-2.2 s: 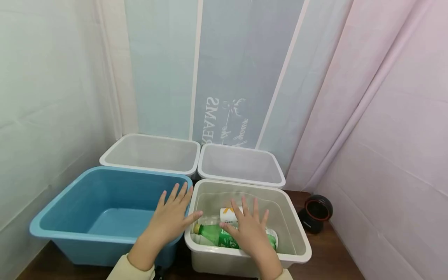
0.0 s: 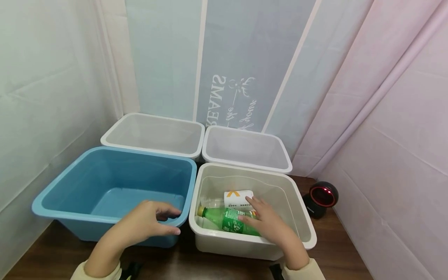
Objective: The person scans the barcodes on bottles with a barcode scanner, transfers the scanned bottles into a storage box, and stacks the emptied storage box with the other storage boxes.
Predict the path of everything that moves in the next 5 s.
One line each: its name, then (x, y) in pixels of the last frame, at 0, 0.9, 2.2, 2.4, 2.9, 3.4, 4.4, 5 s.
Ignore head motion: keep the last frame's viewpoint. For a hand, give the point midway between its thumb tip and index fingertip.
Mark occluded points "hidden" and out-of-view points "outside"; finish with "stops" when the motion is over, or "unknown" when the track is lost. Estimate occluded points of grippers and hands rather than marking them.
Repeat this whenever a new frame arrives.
green plastic soda bottle with yellow cap: (238, 221) (238, 221) (238, 221) (238, 221) (237, 222) (237, 220) (237, 219) (243, 205)
right hand: (246, 209) (263, 207) (244, 222) (241, 223) (236, 229) (236, 222) (234, 223) (236, 205)

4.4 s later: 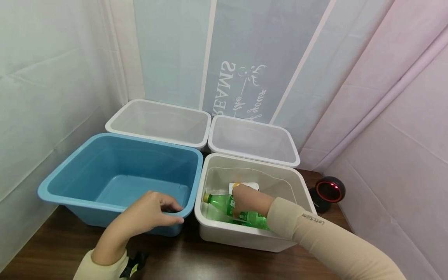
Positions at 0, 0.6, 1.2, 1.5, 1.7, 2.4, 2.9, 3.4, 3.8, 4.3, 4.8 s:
green plastic soda bottle with yellow cap: (242, 211) (250, 197) (259, 189) (264, 186) (268, 182) (287, 179) (303, 178) (320, 179) (330, 181) (343, 183) (339, 190)
right hand: (239, 215) (242, 197) (256, 180) (263, 177) (269, 174) (292, 172) (314, 171) (331, 173) (341, 174) (356, 177) (352, 184)

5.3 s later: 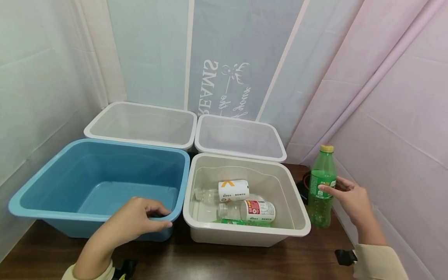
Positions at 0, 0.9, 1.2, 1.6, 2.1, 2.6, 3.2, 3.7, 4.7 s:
right hand: (332, 181) (329, 187) (328, 188) stops

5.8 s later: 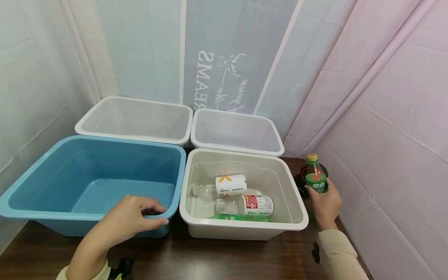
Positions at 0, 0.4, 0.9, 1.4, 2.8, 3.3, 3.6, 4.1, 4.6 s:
green plastic soda bottle with yellow cap: (316, 184) (316, 184) (315, 184) (314, 183) (310, 162) (305, 148) (297, 137) (282, 128) (270, 124)
right hand: (323, 184) (323, 184) (321, 184) (321, 184) (315, 159) (309, 145) (300, 136) (286, 127) (273, 124)

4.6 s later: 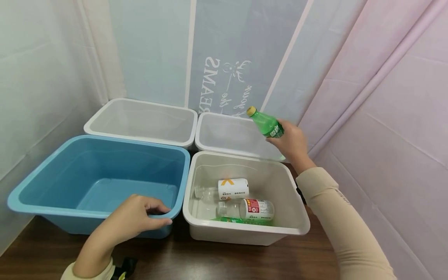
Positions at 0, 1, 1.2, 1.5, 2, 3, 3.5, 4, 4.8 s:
green plastic soda bottle with yellow cap: (273, 130) (253, 128) (251, 129) (249, 130) (246, 132) (242, 137) (240, 139) (241, 140) (236, 150)
right hand: (276, 130) (253, 127) (250, 128) (246, 130) (244, 132) (240, 137) (236, 139) (238, 140) (240, 139)

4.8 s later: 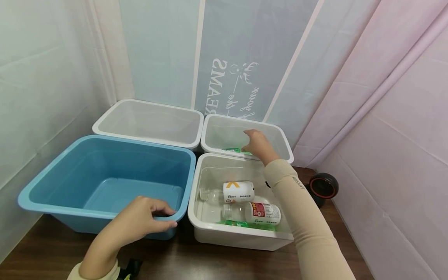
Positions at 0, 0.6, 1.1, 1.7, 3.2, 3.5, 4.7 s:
right hand: (246, 141) (248, 141) (248, 142) (238, 145) (225, 188) (226, 191) (230, 197)

